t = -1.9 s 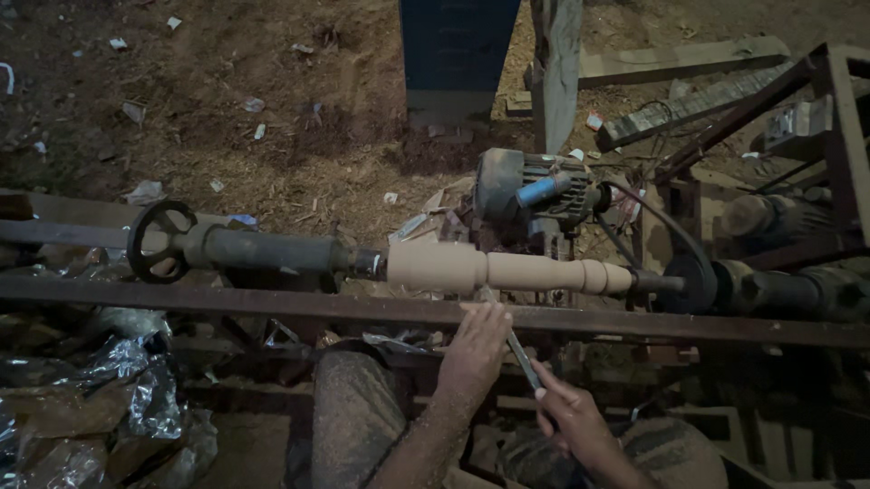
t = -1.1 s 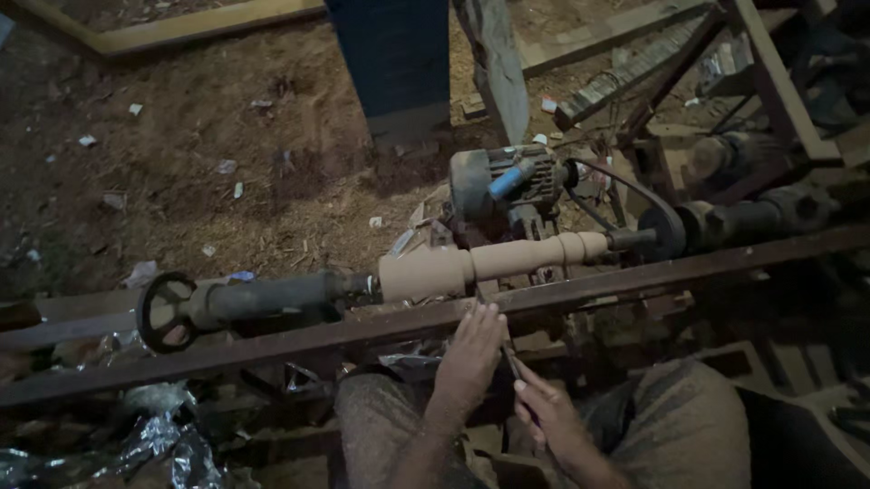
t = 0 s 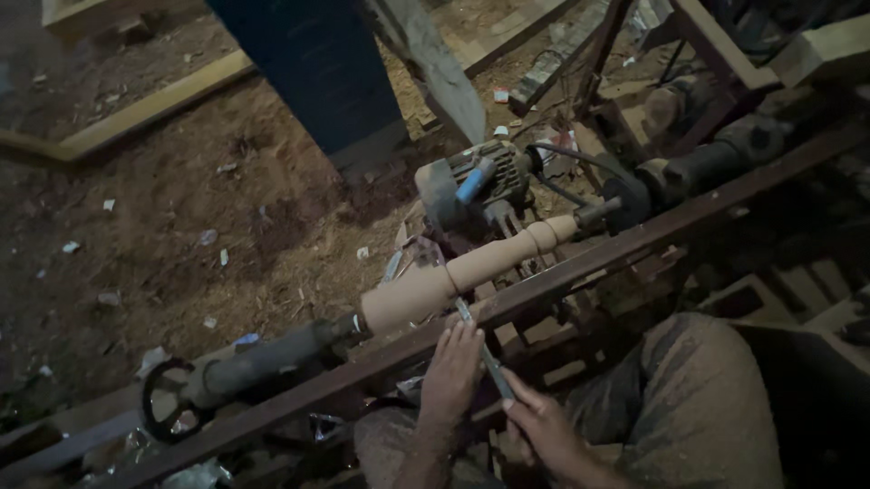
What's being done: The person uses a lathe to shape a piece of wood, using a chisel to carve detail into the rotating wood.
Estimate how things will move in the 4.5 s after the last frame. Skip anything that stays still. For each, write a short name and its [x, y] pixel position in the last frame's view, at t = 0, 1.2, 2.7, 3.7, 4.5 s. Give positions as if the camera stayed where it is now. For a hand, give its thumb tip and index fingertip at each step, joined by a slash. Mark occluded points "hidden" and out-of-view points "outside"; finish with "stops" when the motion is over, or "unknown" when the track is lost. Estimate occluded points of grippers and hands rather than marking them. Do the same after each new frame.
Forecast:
steel turning chisel with shiny blade: [499, 379] [480, 385] [487, 380] [505, 365] [508, 358]
left hand: [476, 360]/[477, 330] [466, 363]/[478, 333] [467, 359]/[467, 329] [472, 354]/[462, 325] [476, 349]/[460, 324]
right hand: [508, 402]/[507, 373] [481, 416]/[488, 389] [493, 401]/[495, 372] [522, 382]/[512, 353] [526, 372]/[510, 345]

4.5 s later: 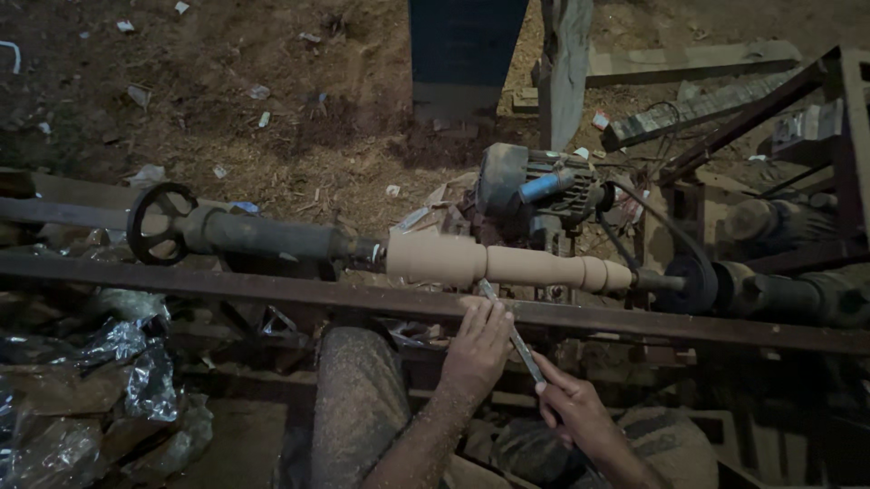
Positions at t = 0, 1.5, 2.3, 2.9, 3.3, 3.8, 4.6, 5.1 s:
steel turning chisel with shiny blade: [531, 367] [514, 371] [497, 369] [485, 366] [478, 369] [472, 365] [516, 388] [502, 372]
left hand: [507, 341]/[507, 312] [500, 341]/[508, 315] [488, 336]/[507, 314] [478, 336]/[504, 313] [475, 334]/[503, 315] [476, 334]/[500, 312] [504, 363]/[531, 329] [494, 343]/[521, 316]
right hand: [542, 388]/[535, 355] [517, 392]/[519, 365] [493, 392]/[502, 369] [475, 391]/[488, 369] [467, 389]/[480, 368] [457, 387]/[471, 367] [514, 411]/[518, 384] [493, 394]/[505, 373]

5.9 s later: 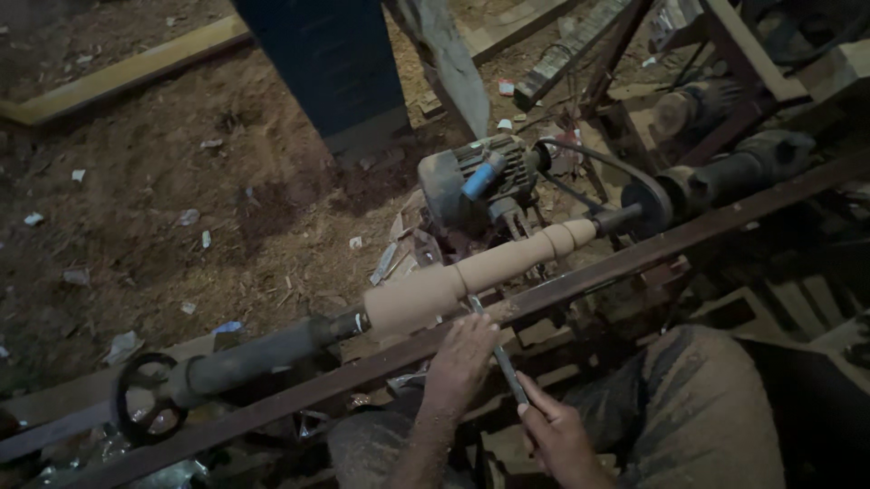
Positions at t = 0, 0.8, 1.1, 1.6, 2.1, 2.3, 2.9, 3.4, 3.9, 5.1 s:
steel turning chisel with shiny blade: [513, 380] [518, 382] [524, 379] [535, 371] [518, 381] [516, 384] [493, 392] [485, 391] [483, 392] [473, 389]
left hand: [487, 358]/[493, 325] [490, 360]/[491, 328] [494, 357]/[492, 328] [504, 354]/[497, 324] [495, 366]/[489, 328] [494, 368]/[489, 331] [476, 371]/[481, 330] [471, 367]/[482, 329] stops
right hand: [522, 408]/[519, 378] [530, 404]/[525, 376] [539, 401]/[532, 375] [554, 387]/[537, 361] [533, 408]/[524, 375] [529, 410]/[521, 377] [499, 419]/[504, 388] [489, 417]/[493, 386] [483, 421]/[490, 391] [468, 411]/[455, 426]

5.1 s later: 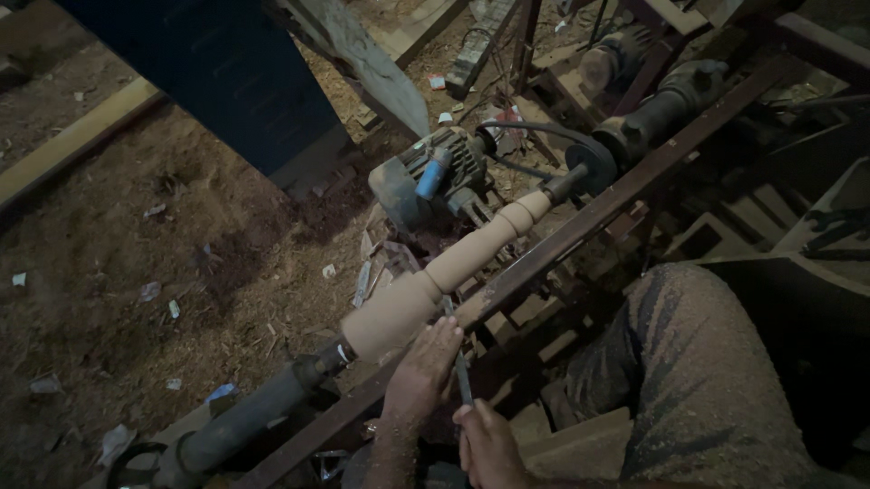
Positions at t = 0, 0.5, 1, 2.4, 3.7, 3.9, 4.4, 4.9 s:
steel turning chisel with shiny blade: [464, 384] [462, 385] [461, 386] [465, 378] [472, 369] [474, 365] [483, 363] [488, 355]
left hand: [450, 366]/[457, 326] [452, 368]/[459, 327] [450, 365]/[458, 326] [447, 357]/[448, 324] [446, 353]/[444, 322] [447, 352]/[443, 322] [451, 349]/[444, 325] [456, 348]/[444, 322]
right hand: [466, 407]/[457, 425] [461, 408]/[451, 426] [459, 407]/[447, 422] [474, 397]/[465, 418] [487, 383]/[483, 406] [490, 381]/[486, 402] [502, 376]/[500, 396] [509, 362]/[508, 386]

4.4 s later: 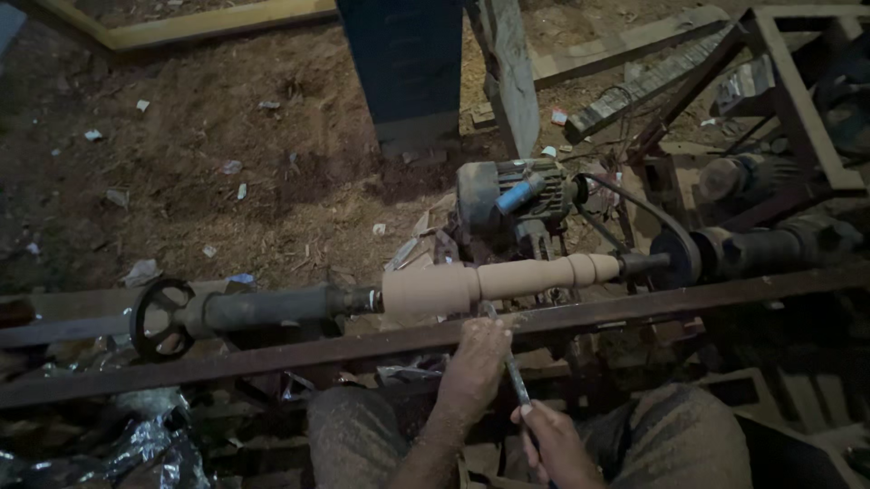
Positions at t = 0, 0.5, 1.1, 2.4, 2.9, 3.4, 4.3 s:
steel turning chisel with shiny blade: [519, 384] [529, 380] [533, 379] [605, 371] [647, 367] [745, 395] hidden
left hand: [500, 356]/[507, 332] [503, 358]/[506, 329] [505, 360]/[504, 329] [531, 435]/[508, 442] [522, 346]/[485, 317] [619, 411]/[640, 398] [645, 374]/[649, 346]
right hand: [528, 405]/[516, 423] [542, 397]/[529, 418] [544, 390]/[536, 414] [624, 411]/[618, 415] [660, 403]/[647, 401] [755, 425]/[728, 424] outside

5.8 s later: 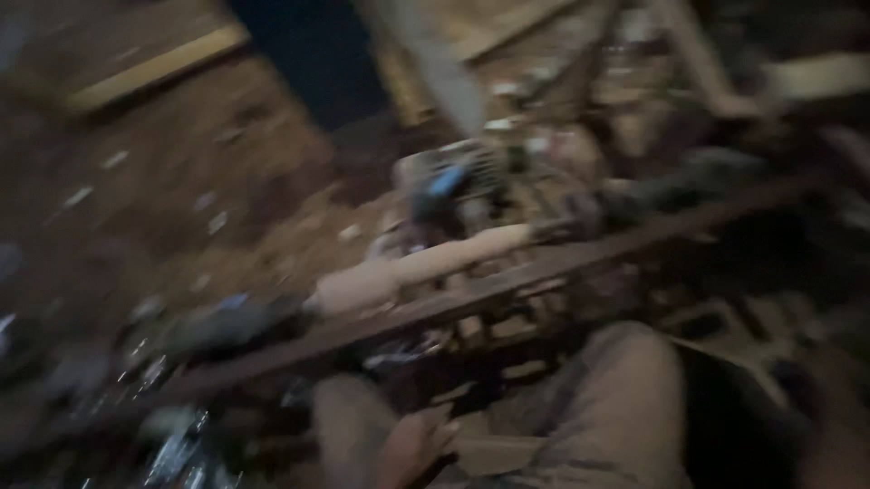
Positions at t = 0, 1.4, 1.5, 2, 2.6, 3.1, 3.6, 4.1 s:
dark flat steel chisel: hidden hidden [564, 323] [428, 407] [373, 456] [363, 451] [358, 451] [353, 448]
left hand: [458, 429]/[450, 411] outside outside [360, 485]/[336, 452] [339, 458]/[312, 425] [331, 450]/[302, 413] [324, 449]/[299, 408] [324, 445]/[298, 406]
right hand: [688, 289]/[693, 299] [584, 318]/[582, 309] [551, 347]/[549, 336] [441, 421]/[447, 437] [400, 471]/[407, 446] [385, 468]/[385, 435] [383, 470]/[382, 436] [377, 467]/[378, 438]

